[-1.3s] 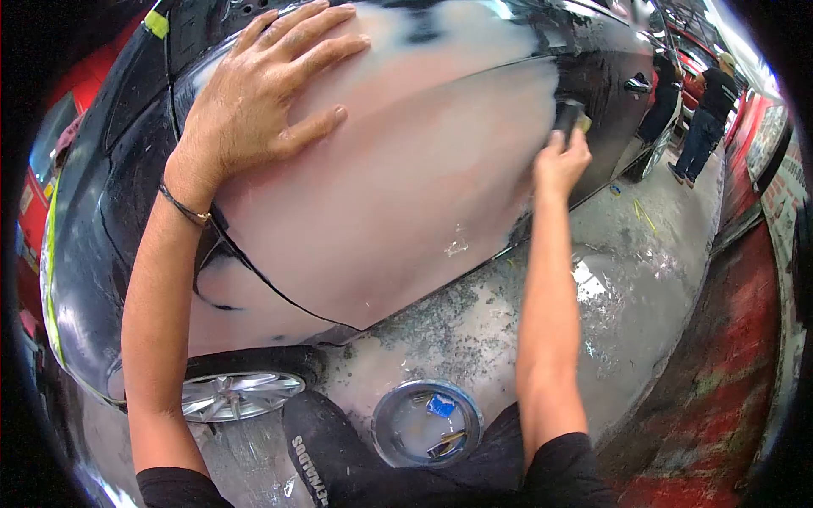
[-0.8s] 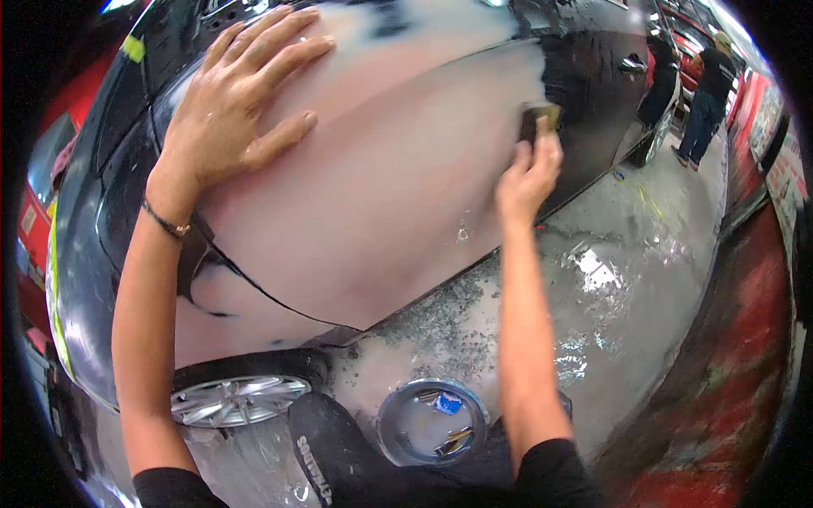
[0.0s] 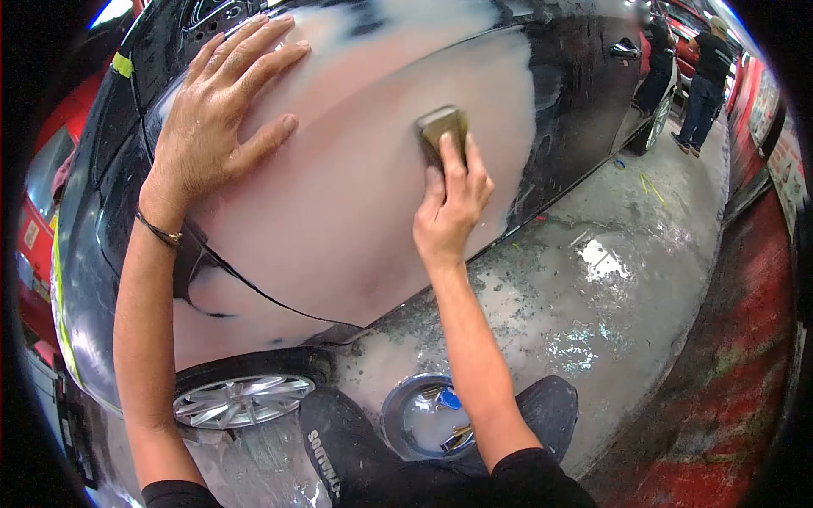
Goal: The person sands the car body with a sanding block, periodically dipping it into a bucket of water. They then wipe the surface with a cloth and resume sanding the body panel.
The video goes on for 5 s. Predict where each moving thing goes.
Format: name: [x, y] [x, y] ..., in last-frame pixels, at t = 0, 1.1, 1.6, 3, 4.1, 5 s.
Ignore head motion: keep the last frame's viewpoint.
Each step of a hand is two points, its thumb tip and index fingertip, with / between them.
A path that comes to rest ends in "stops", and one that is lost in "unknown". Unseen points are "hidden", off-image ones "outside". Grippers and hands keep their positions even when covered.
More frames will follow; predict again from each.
dark sanding block with yellow sandpaper: [443, 136] [464, 155] [423, 184] [535, 168] [491, 208] [492, 227]
left hand: [279, 114]/[303, 46] [285, 109]/[311, 45] [283, 113]/[306, 42] [293, 112]/[320, 39] [293, 115]/[320, 46] [297, 114]/[325, 44]
right hand: [449, 156]/[466, 123] [460, 176]/[481, 149] [427, 203]/[448, 173] [526, 165]/[530, 168] [483, 206]/[493, 208] [490, 219]/[496, 222]

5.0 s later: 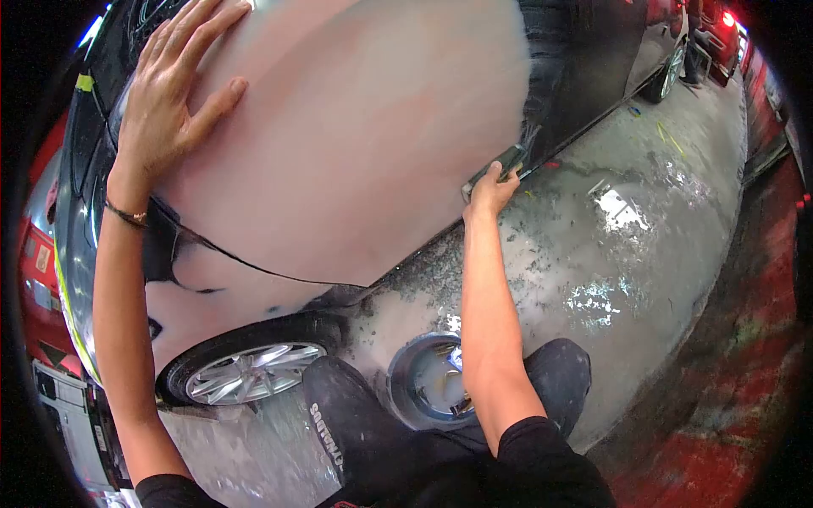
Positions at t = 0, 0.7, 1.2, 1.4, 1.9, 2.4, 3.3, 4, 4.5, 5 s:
dark sanding block with yellow sandpaper: [495, 171] [445, 202] [478, 203] [469, 214] [452, 233] [436, 240] [540, 160] [457, 191] [463, 152] [525, 90]
left hand: [238, 74]/[252, 0] [233, 75]/[249, 5] [238, 72]/[257, 4] [247, 71]/outside [256, 71]/outside [250, 73]/outside [259, 70]/outside [236, 71]/[256, 1] [228, 77]/[233, 7] [221, 77]/[225, 9]
right hand: [492, 163]/[499, 166] [430, 205]/[456, 202] [463, 206]/[486, 201] [461, 209]/[483, 206] [443, 228]/[465, 221] [428, 238]/[449, 228] [523, 167]/[537, 166] [441, 197]/[468, 190] [448, 161]/[473, 153] [504, 102]/[521, 95]

